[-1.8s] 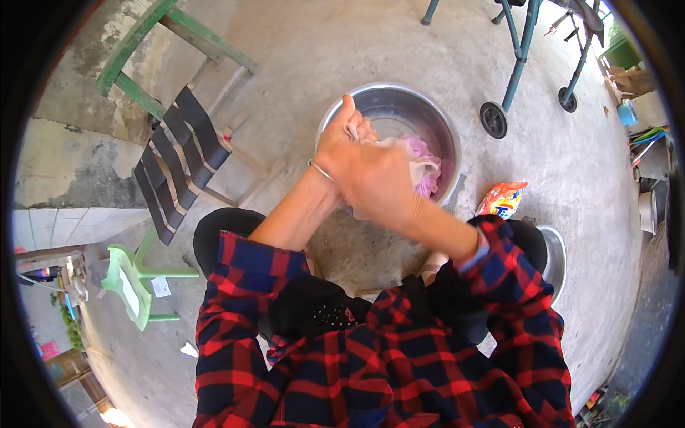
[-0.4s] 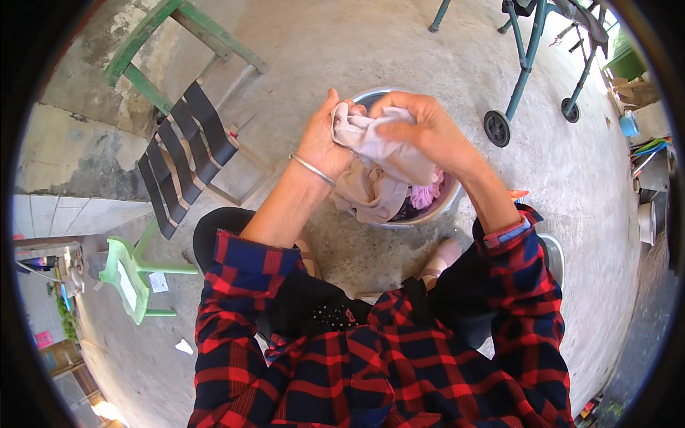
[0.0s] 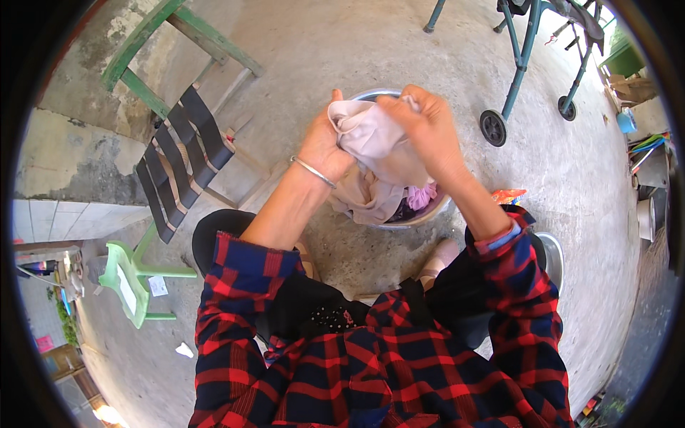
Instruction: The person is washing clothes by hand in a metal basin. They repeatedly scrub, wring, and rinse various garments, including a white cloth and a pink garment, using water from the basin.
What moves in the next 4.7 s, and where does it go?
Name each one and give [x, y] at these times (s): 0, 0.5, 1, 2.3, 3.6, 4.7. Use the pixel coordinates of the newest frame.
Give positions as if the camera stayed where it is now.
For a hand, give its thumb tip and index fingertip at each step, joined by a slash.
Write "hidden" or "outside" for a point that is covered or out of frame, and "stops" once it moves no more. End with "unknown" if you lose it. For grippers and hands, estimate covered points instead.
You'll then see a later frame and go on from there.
pale beige garment: [377, 154] [406, 166] [383, 166] [394, 129] [374, 212] [390, 141]
left hand: [335, 89]/[370, 97] [348, 99]/[355, 122] [368, 95]/[381, 118] [372, 105]/[386, 101] [361, 107]/[371, 123] [355, 83]/[391, 87]
right hand: [385, 103]/[390, 115] [338, 155]/[349, 153] [378, 106]/[389, 108] [467, 64]/[452, 65] [354, 154]/[361, 147] [424, 54]/[404, 72]

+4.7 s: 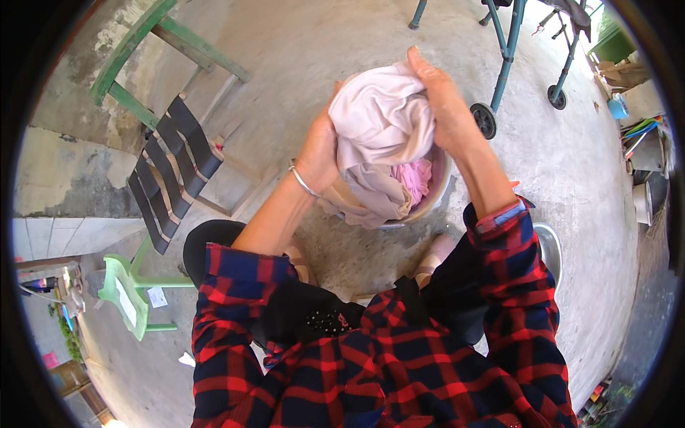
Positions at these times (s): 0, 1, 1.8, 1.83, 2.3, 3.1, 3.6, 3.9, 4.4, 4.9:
pale beige garment: [379, 139] [371, 129] [371, 139] [370, 139] [375, 141] [375, 145] stops
left hand: [340, 82]/[378, 85] [332, 76]/[356, 84] [316, 77]/[341, 86] [317, 78]/[341, 87] [352, 108]/[353, 99] [349, 103]/[340, 92] [353, 104]/[349, 84] [348, 108]/[329, 98] [353, 111]/[337, 99] [361, 115]/[350, 100]
right hand: [409, 49]/[390, 69] [416, 103]/[424, 92] [421, 103]/[418, 101] [418, 104]/[416, 100] [416, 105]/[408, 77] [423, 89]/[418, 86] [399, 115]/[394, 101] [396, 110]/[395, 107] [400, 104]/[391, 112] [400, 110]/[396, 123]

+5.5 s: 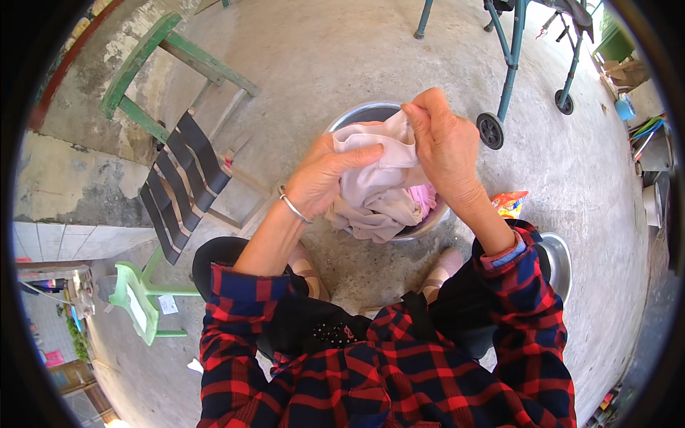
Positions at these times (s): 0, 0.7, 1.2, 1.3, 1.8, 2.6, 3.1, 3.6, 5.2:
pale beige garment: [376, 177] [369, 171] [362, 178] [355, 175] [367, 225] [392, 200] [397, 193] [401, 185] [384, 201]
left hand: [384, 150]/[388, 129] [358, 137]/[356, 113] [325, 110]/[365, 125] [334, 114]/[363, 133] [347, 127]/[354, 148] [392, 161]/[401, 158] [371, 158]/[372, 150] [372, 161]/[373, 158] [393, 173]/[407, 151]
right hand: [406, 107]/[419, 112] [387, 139]/[381, 131] [384, 148]/[382, 141] [363, 172]/[362, 161] [355, 167]/[367, 172] [389, 130]/[398, 148] [514, 198]/[518, 199] [500, 209]/[500, 212] [393, 158]/[403, 159]

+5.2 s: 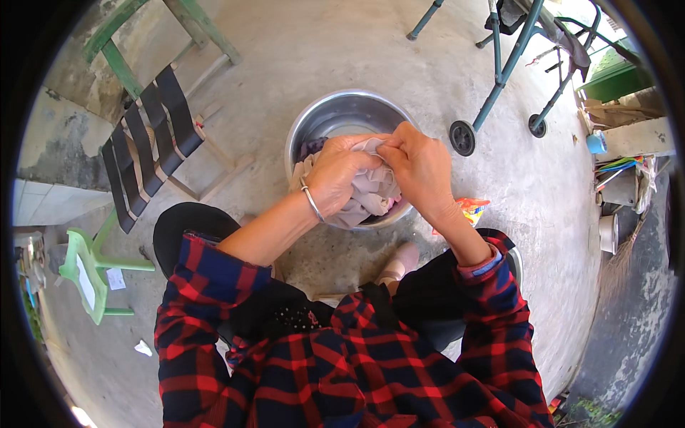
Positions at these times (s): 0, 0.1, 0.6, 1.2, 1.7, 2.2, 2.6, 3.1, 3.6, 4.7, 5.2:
pale beige garment: [367, 186] [365, 180] [376, 175] [371, 188] [375, 160] [362, 172] [348, 211] [352, 207] [366, 177] [358, 178] [364, 162]
left hand: [382, 159]/[397, 141] [371, 151]/[386, 135] [375, 153]/[397, 132] [375, 167]/[403, 146] [373, 144]/[396, 118] [352, 120]/[371, 122] [354, 120]/[369, 134] [357, 100]/[370, 119] [365, 107]/[368, 127] [354, 112]/[360, 129] [351, 97]/[369, 112]
right hand: [382, 145]/[391, 147] [381, 151]/[391, 150] [398, 132]/[406, 139] [368, 144]/[394, 151] [402, 131]/[411, 114] [391, 134]/[386, 124] [343, 157]/[353, 154] [345, 129]/[361, 126] [354, 115]/[366, 119] [354, 117]/[367, 125] [381, 100]/[375, 118]

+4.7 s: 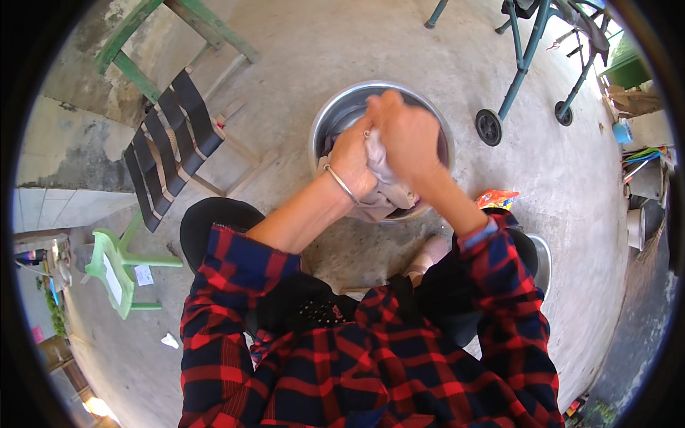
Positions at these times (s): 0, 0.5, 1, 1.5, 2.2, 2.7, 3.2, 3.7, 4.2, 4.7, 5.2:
pale beige garment: [380, 171] [385, 154] [383, 145] [358, 171] [360, 188] [365, 151] [400, 135] [367, 130] [394, 160] [361, 111] [368, 115]
left hand: [373, 103]/[379, 120] [367, 88]/[387, 102] [353, 79]/[386, 95] [351, 87]/[375, 100] [355, 96]/[360, 123] [334, 80]/[370, 87] [372, 87]/[406, 92] [363, 95]/[381, 103] [388, 98]/[411, 107] [316, 40]/[333, 28] [270, 57]/[279, 45]
right hand: [373, 108]/[387, 117] [399, 89]/[394, 108] [418, 100]/[410, 82] [357, 143]/[363, 137] [348, 148]/[365, 151] [379, 124]/[375, 119] [436, 81]/[425, 76] [344, 161]/[358, 161] [396, 76]/[409, 100] [364, 161]/[359, 126] [423, 108]/[401, 97]

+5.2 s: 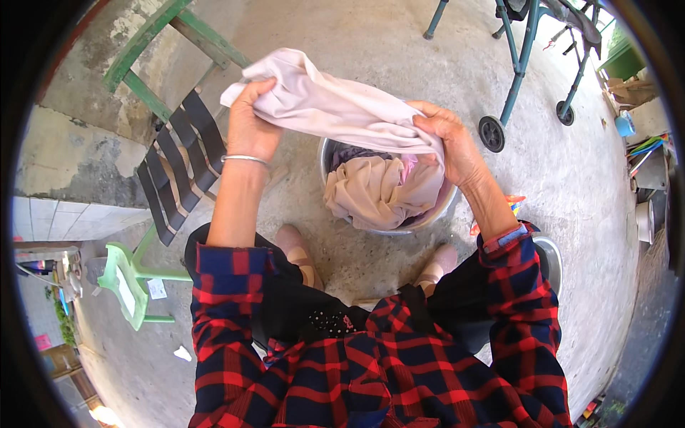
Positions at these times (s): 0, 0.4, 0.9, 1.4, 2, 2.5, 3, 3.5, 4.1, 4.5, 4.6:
pale beige garment: [366, 131] [391, 151] [409, 166] [404, 150] [391, 136] [381, 208] [416, 179] [390, 184] [386, 186] [360, 138] [359, 132]
left hand: [271, 80]/[279, 68] [343, 118]/[368, 112] [377, 156]/[385, 83] [370, 146]/[387, 133] [340, 102]/[343, 99] [360, 116]/[380, 123] [361, 115]/[373, 126] [368, 111]/[386, 127] [370, 112]/[398, 123] [300, 74]/[326, 84] [305, 80]/[321, 86]
right hand: [418, 120]/[396, 111] [429, 103]/[439, 105] [446, 133]/[433, 111] [456, 124]/[432, 91] [428, 134]/[407, 109] [358, 138]/[367, 137] [337, 155]/[355, 162] [380, 108]/[388, 125] [372, 109]/[385, 124] [394, 140]/[390, 86] [395, 145]/[386, 95]

